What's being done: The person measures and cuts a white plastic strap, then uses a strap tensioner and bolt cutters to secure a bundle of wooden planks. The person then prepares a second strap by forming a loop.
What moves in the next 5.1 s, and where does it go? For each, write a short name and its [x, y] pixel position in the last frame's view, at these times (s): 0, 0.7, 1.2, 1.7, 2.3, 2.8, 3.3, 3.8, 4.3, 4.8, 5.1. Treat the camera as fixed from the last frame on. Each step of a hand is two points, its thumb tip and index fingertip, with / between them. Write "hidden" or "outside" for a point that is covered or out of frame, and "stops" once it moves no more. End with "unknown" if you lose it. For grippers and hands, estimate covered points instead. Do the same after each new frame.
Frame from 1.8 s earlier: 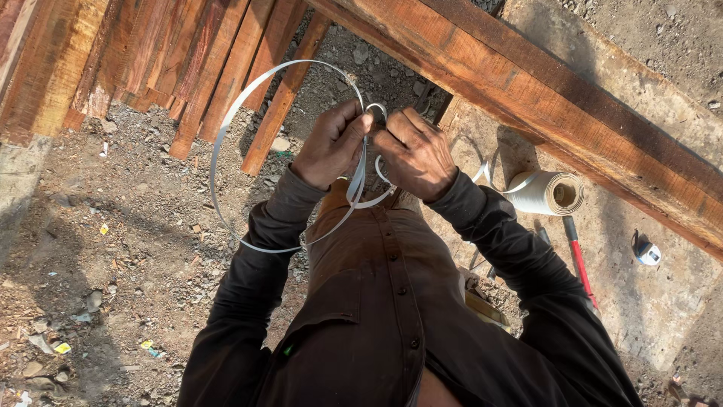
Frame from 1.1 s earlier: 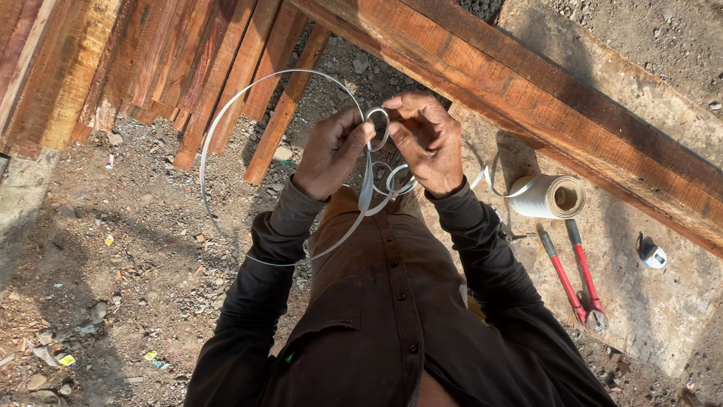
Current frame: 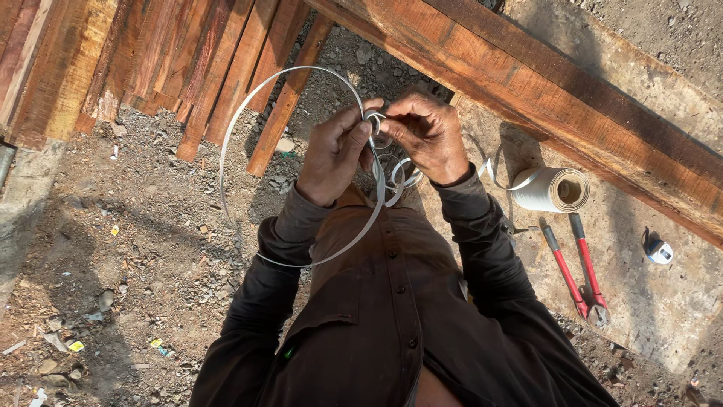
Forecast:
white plastic strap: [378, 172] [383, 169] [383, 173] [383, 173] [363, 159] [361, 150] [354, 151] [345, 150] [344, 147] [340, 156] [336, 160]
left hand: [368, 127]/[376, 106] [370, 142]/[364, 129] [365, 144]/[364, 136] [364, 146]/[363, 140] [333, 119]/[339, 109] [330, 110]/[336, 109] [329, 115]/[335, 110] [305, 110]/[322, 104] [313, 108]/[317, 107] [320, 122]/[325, 114] [323, 125]/[328, 119]
right hand: [381, 128]/[387, 121] [380, 131]/[386, 134] [381, 130]/[380, 130] [378, 137]/[372, 134] [378, 172]/[357, 172] [363, 179]/[367, 164] [366, 173]/[356, 185] [368, 190]/[355, 182] [371, 174]/[369, 164] [376, 162]/[362, 179] [349, 187]/[342, 186]

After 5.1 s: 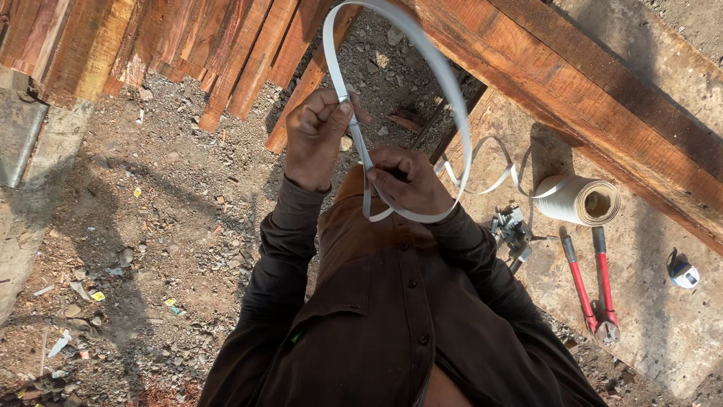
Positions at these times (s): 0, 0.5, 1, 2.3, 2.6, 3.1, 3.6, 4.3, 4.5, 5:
white plastic strap: [360, 145] [361, 151] [373, 143] [363, 148] [376, 153] stops
left hand: [350, 107]/[357, 100] [341, 105]/[346, 103] [359, 120]/[355, 122] [351, 123]/[357, 110] [362, 127]/[368, 109] [355, 129]/[361, 115] [370, 141]/[373, 123] [362, 133]/[364, 123] [366, 137]/[366, 123] [364, 135]/[373, 131]
right hand: [371, 174]/[364, 172] [381, 194]/[374, 186] [381, 163]/[374, 163] [377, 167]/[375, 171] [384, 158]/[376, 152] [386, 168]/[376, 159] [386, 156]/[383, 162] [387, 157]/[389, 172] [392, 168]/[380, 158] [383, 156]/[375, 166]

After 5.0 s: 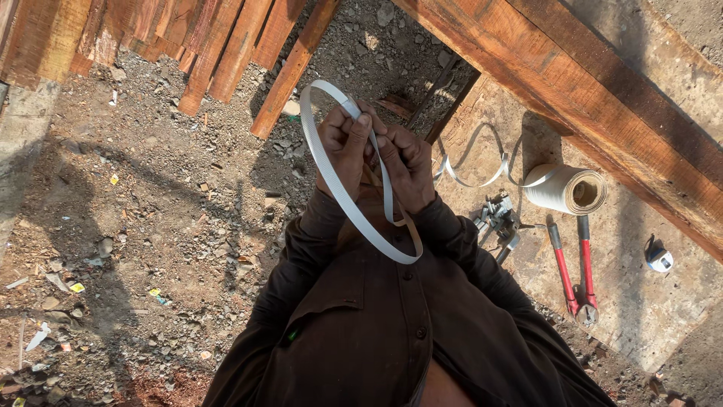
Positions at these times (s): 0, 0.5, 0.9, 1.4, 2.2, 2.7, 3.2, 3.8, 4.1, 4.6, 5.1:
white plastic strap: [373, 140] [361, 138] [360, 113] [355, 87] [356, 107] [332, 106] [335, 111] [338, 103] [339, 106] [358, 97] [364, 98]
left hand: [362, 117]/[371, 114] [332, 86]/[331, 85] [333, 72]/[330, 63] [340, 98]/[368, 75] [341, 78]/[355, 79] [320, 71]/[336, 75] [310, 70]/[340, 56] [310, 61]/[322, 40] [317, 52]/[330, 61] [326, 48]/[345, 51] [329, 54]/[346, 52]
right hand: [381, 140]/[372, 151] [387, 139]/[375, 138] [446, 100]/[470, 55] [382, 124]/[370, 113] [369, 128]/[368, 139] [353, 140]/[352, 144] [353, 153]/[354, 120] [359, 152]/[357, 123] [361, 162]/[360, 134] [385, 150]/[379, 139] [396, 144]/[399, 155]

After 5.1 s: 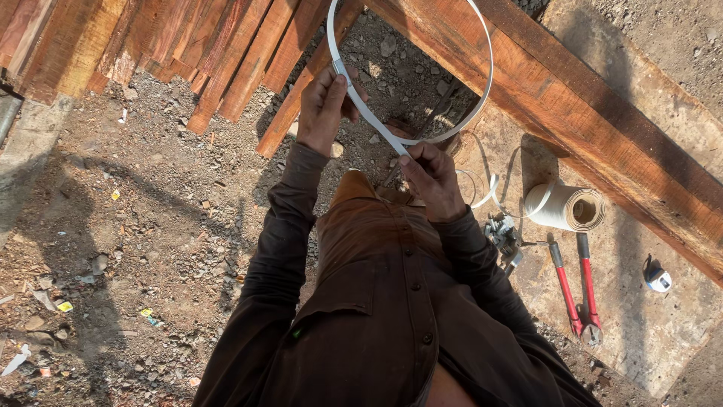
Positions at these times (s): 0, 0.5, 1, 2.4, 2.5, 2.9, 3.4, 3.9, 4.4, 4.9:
white plastic strap: [371, 118] [367, 112] [360, 126] [346, 112] [339, 99] [304, 69] [318, 61] [324, 80] [354, 38] outside
left hand: [338, 79]/[353, 77] [344, 79]/[362, 81] [348, 81]/[360, 88] [332, 51]/[350, 55] [323, 34]/[340, 36] [283, 3]/[294, 3] outside [369, 19]/[363, 31] [346, 38]/[349, 31] [305, 15]/[303, 13]
right hand: [402, 159]/[405, 169] [402, 157]/[392, 159] [384, 178]/[379, 170] [381, 159]/[374, 149] [383, 155]/[375, 145] [379, 136]/[371, 127] [363, 93]/[357, 91] [366, 100]/[364, 97] [397, 118]/[397, 117] [380, 94]/[375, 89]

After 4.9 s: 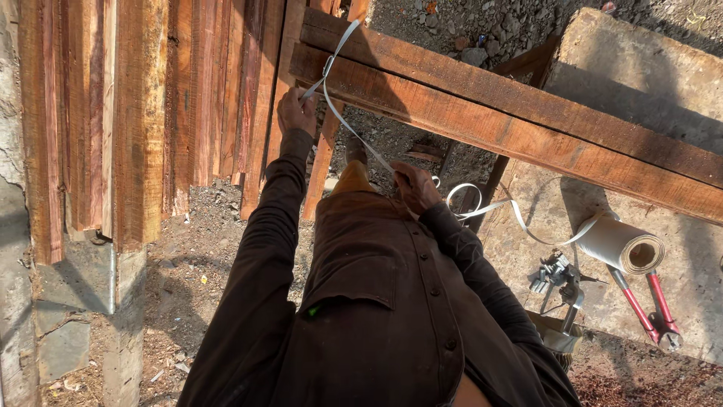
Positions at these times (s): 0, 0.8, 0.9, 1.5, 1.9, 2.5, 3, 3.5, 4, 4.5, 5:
white plastic strap: [325, 79] [311, 92] [330, 86] [347, 86] [362, 115] [389, 146] [445, 253] [397, 266] [354, 235] [351, 226] [329, 215]
left hand: [307, 98]/[304, 97] [315, 105]/[315, 105] [335, 117]/[334, 113] [328, 133]/[329, 116] [330, 152]/[328, 133] [377, 205]/[397, 192] [422, 265]/[427, 250] [360, 263]/[379, 261] [326, 240]/[332, 264] [311, 222]/[303, 234] [290, 222]/[288, 218]
right hand: [397, 175]/[390, 166] [334, 109]/[341, 94] [333, 97]/[329, 98] [365, 104]/[361, 101] [408, 100]/[401, 98] [410, 93]/[396, 69] [379, 138]/[364, 107] [516, 71]/[507, 110] [483, 70]/[464, 88] [624, 22]/[620, 11] [629, 43]/[624, 15]

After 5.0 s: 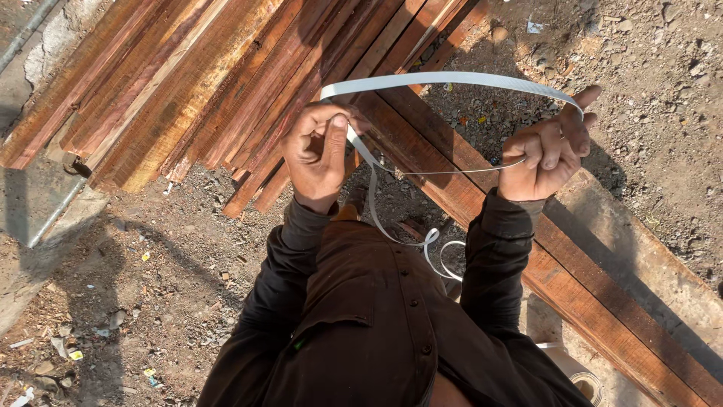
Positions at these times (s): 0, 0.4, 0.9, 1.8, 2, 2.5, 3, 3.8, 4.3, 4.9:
white plastic strap: [359, 145] [345, 112] [324, 165] [307, 138] [289, 136] [387, 147] [359, 132] [352, 102] [347, 132] [348, 124]
left hand: [343, 114]/[346, 107] [351, 125]/[349, 93] [319, 164]/[336, 159] [305, 117]/[315, 114] [281, 125]/[293, 120] [386, 156]/[402, 130] [363, 120]/[368, 96] [347, 84]/[353, 83] [370, 104]/[376, 105] [380, 96]/[386, 98]
right hand: [592, 125]/[593, 100] [555, 98]/[543, 93] [539, 100]/[533, 90] [485, 112]/[480, 96] [481, 109]/[471, 97] [443, 111]/[441, 119] [393, 143]/[389, 131] [341, 134]/[343, 142] [343, 137]/[341, 146] [346, 141]/[349, 144]

